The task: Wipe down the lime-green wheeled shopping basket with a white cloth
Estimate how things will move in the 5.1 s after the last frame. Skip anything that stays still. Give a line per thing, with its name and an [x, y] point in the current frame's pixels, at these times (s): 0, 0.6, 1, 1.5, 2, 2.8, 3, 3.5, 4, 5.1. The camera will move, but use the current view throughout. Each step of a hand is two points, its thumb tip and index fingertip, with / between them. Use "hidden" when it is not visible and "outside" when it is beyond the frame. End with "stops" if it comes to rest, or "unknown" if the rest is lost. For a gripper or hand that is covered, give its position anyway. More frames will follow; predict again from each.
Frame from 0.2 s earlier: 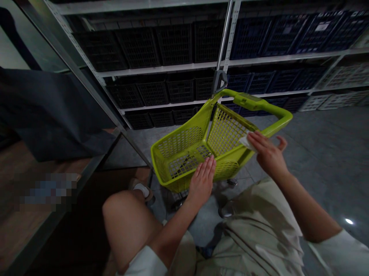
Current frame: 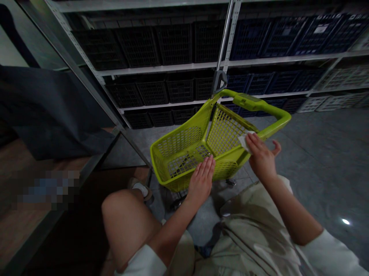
white cloth: [245, 140] [218, 156] [245, 141] [219, 157] [231, 150] [243, 143] [218, 154] [252, 137] [219, 157] [250, 138]
right hand: [254, 151]/[245, 136] [231, 172]/[215, 156] [252, 156]/[245, 136] [234, 171]/[217, 155] [239, 166]/[229, 147] [251, 157]/[241, 140] [227, 173]/[213, 156] [259, 153]/[252, 136] [235, 169]/[220, 155] [257, 153]/[249, 135]

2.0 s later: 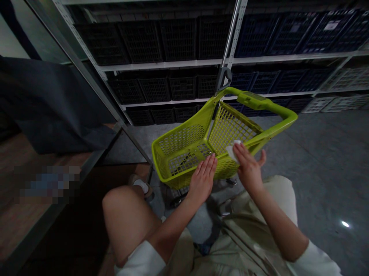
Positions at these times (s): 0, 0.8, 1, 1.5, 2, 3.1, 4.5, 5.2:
white cloth: [233, 149] [246, 142] [219, 152] [255, 137] [221, 156] [253, 138] [252, 135] [231, 148]
right hand: [241, 166]/[231, 146] [254, 157]/[244, 139] [229, 172]/[215, 155] [262, 153]/[255, 135] [237, 169]/[221, 154] [260, 153]/[252, 134] [261, 146]/[253, 132] [249, 157]/[232, 147]

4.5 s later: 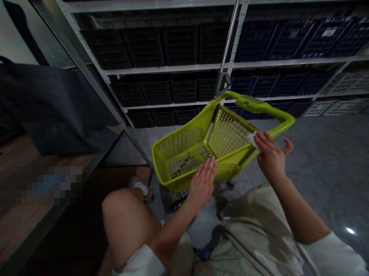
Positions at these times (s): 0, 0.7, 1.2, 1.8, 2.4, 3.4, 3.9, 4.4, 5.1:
white cloth: [253, 139] [232, 151] [217, 154] [245, 142] [253, 139] [239, 145] [218, 155] stops
right hand: [262, 150]/[253, 136] [249, 161]/[233, 150] [221, 176]/[210, 158] [252, 159]/[242, 142] [258, 156]/[251, 137] [251, 157]/[239, 143] [233, 170]/[219, 154] [226, 172]/[212, 159] [224, 177]/[212, 159]

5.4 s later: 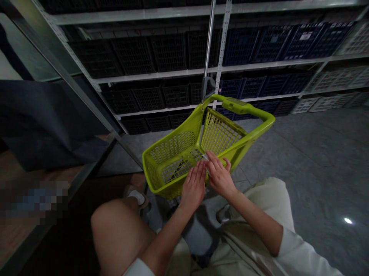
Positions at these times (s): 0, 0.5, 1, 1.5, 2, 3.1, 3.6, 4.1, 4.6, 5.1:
white cloth: [206, 156] [240, 140] [206, 158] [227, 148] [212, 158] [238, 140] [228, 145] [205, 158] [226, 147] [239, 138]
right hand: [211, 171]/[203, 163] [249, 152]/[239, 137] [217, 176]/[203, 160] [234, 165]/[223, 146] [227, 170]/[211, 156] [246, 154]/[237, 138] [241, 157]/[226, 144] [214, 175]/[199, 164] [232, 162]/[221, 146] [248, 150]/[235, 138]

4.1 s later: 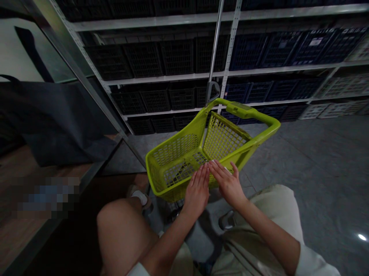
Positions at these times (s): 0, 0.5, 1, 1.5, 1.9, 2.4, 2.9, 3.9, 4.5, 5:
white cloth: [212, 162] [234, 151] [247, 143] [210, 162] [244, 142] [233, 149] [212, 162] [229, 153] [226, 154] [236, 147]
right hand: [220, 179]/[205, 167] [240, 167]/[228, 151] [256, 156]/[242, 143] [217, 181]/[203, 166] [248, 158]/[240, 142] [244, 162]/[230, 149] [221, 181]/[206, 166] [235, 169]/[223, 154] [231, 171]/[219, 155] [240, 164]/[230, 147]

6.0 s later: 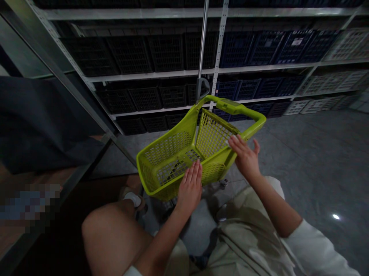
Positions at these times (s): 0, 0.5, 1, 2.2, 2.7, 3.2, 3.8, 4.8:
white cloth: [231, 140] [213, 153] [204, 158] [204, 159] [227, 142] [237, 136] [238, 136] [204, 158]
right hand: [238, 153]/[226, 140] [225, 164]/[209, 153] [217, 171]/[200, 161] [212, 177]/[198, 162] [230, 159]/[221, 142] [244, 147]/[233, 135] [245, 149]/[233, 135] [213, 174]/[198, 161]

